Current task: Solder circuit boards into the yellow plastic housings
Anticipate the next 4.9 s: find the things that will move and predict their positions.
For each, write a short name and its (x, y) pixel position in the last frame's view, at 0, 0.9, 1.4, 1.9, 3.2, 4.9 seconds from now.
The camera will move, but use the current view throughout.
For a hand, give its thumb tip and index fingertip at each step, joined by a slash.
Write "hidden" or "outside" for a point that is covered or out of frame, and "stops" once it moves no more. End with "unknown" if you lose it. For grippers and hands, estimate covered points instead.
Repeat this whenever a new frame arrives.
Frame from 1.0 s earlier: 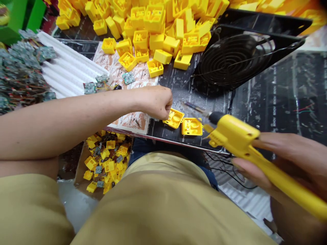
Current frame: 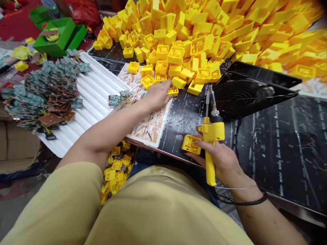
yellow soldering gun: (211, 136) (219, 133) (195, 123) (188, 122) (220, 142) (240, 185)
yellow plastic housing: (191, 144) (199, 139) hidden hidden (198, 136) (202, 137)
yellow plastic housing: (172, 90) (179, 131) (179, 127) (175, 132) (179, 140) (180, 139)
yellow plastic housing: (148, 82) (149, 89) (156, 100) stops
small wired circuit board: (148, 95) (149, 97) (154, 111) (150, 29) hidden hidden
small wired circuit board: (114, 100) hidden hidden (164, 57) (166, 74) (166, 74)
small wired circuit board: (125, 94) hidden hidden (172, 52) (166, 88) (166, 88)
left hand: (171, 95)/(171, 85) (149, 101)/(148, 96) (152, 116)/(157, 110) (155, 35)/(163, 38) (166, 125)/(159, 119) (169, 136)/(168, 139)
right hand: (192, 151)/(194, 143) (197, 146)/(201, 138) (182, 136)/(180, 130) (176, 137)/(176, 129) (196, 147)/(199, 147) (224, 179)/(233, 178)

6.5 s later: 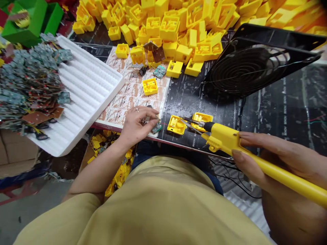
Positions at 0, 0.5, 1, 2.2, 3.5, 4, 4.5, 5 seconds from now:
yellow soldering gun: (239, 148) (248, 149) (246, 153) (282, 140) (210, 117) (213, 114) (242, 96) (261, 85)
yellow plastic housing: (202, 121) (202, 121) (202, 121) (202, 121) (191, 122) stops
yellow plastic housing: (177, 125) (177, 125) (177, 125) (160, 128) stops
small wired circuit board: (156, 127) (163, 128) hidden (159, 129) hidden hidden hidden hidden
small wired circuit board: (158, 54) (158, 54) (158, 54) (158, 54) (155, 47) (167, 7) (191, 107) (209, 105)
left hand: (158, 120)/(156, 121) (173, 117)/(170, 120) (169, 122)/(167, 124) (167, 121)/(167, 123) (156, 43)/(149, 41) (174, 2)/(161, 13) (206, 104)/(192, 113) (201, 85)/(205, 93)
right hand: (230, 148)/(235, 139) (239, 145)/(246, 137) (231, 151)/(237, 140) (255, 156)/(275, 124) (192, 130)/(194, 122) (191, 133)/(197, 120) (198, 117)/(199, 111) (209, 112)/(223, 101)

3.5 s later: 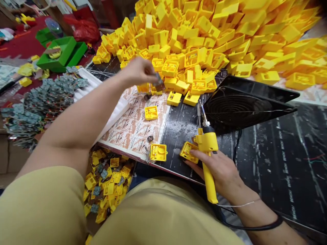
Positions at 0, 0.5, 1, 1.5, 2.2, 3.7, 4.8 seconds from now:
yellow soldering gun: (207, 150) (210, 148) (232, 142) (246, 136) (271, 149) (279, 209) (263, 199)
small wired circuit board: (158, 82) (168, 66) (188, 140) (204, 141) (206, 145) hidden hidden
left hand: (160, 80)/(154, 77) (173, 65)/(163, 68) (201, 140)/(189, 146) (196, 124)/(202, 126) (200, 137)/(206, 126) (176, 147)/(176, 148) (178, 143)/(177, 144)
right hand: (191, 159)/(192, 152) (189, 163)/(194, 152) (195, 151)/(194, 149) (205, 148)/(214, 145) (208, 152)/(229, 151) (258, 209)/(288, 192) (263, 214)/(253, 196)

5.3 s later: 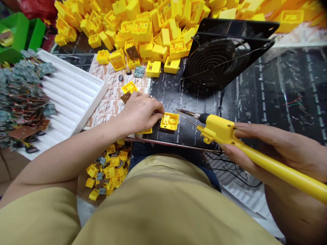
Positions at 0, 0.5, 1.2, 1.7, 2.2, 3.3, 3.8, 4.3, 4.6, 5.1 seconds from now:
yellow soldering gun: (235, 142) (242, 138) (188, 108) (220, 119) (244, 148) hidden hidden (213, 113) (145, 72) (129, 70)
yellow plastic housing: (170, 121) (170, 121) (171, 121) (171, 118) (171, 119) (171, 120) (175, 125) (145, 128) (135, 128) (135, 128)
left hand: (160, 113)/(160, 115) (158, 116)/(156, 119) (161, 108)/(163, 109) (160, 117)/(157, 120) (160, 117)/(160, 117) (161, 116)/(166, 114) (170, 135)/(175, 120) (141, 136)/(147, 129) (127, 105)/(127, 98) (120, 95)/(122, 97)
right hand: (223, 140)/(230, 125) (213, 155)/(218, 120) (172, 127)/(171, 115) (187, 134)/(193, 125) (245, 147)/(242, 124) unknown

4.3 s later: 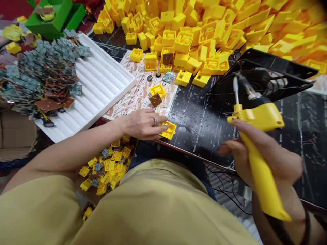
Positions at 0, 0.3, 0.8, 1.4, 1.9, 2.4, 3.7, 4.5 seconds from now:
yellow soldering gun: (255, 133) (188, 79) (164, 72) (201, 87) (231, 122) (216, 124) (243, 171) (245, 170)
yellow plastic housing: (158, 91) (158, 92) (156, 87) (192, 104) (201, 129) (191, 132) (186, 128) (186, 129)
small wired circuit board: (155, 100) (155, 100) (159, 95) (156, 120) (157, 122) (167, 128) hidden hidden
left hand: (160, 137)/(166, 131) (156, 104)/(154, 97) (153, 93)/(151, 95) (151, 115)/(150, 118) (164, 112)/(164, 113) (177, 124)/(178, 125) (180, 119)/(180, 120) (182, 119)/(182, 120)
right hand: (227, 142)/(236, 123) (175, 104)/(170, 93) (160, 93)/(155, 83) (190, 108)/(182, 99) (198, 139)/(209, 126) (193, 140)/(196, 128) (223, 168)/(238, 167) (233, 170)/(231, 168)

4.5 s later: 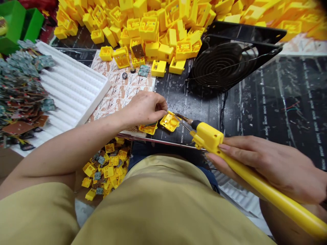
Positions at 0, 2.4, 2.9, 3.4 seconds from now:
yellow soldering gun: (225, 153) (263, 121) (254, 135) (222, 158)
left hand: (163, 113)/(164, 113) (159, 127)/(163, 125) (161, 117)/(160, 121) (160, 119)/(159, 123)
right hand: (213, 156)/(213, 153) outside/(270, 113) (268, 132)/(270, 120) (213, 163)/(216, 158)

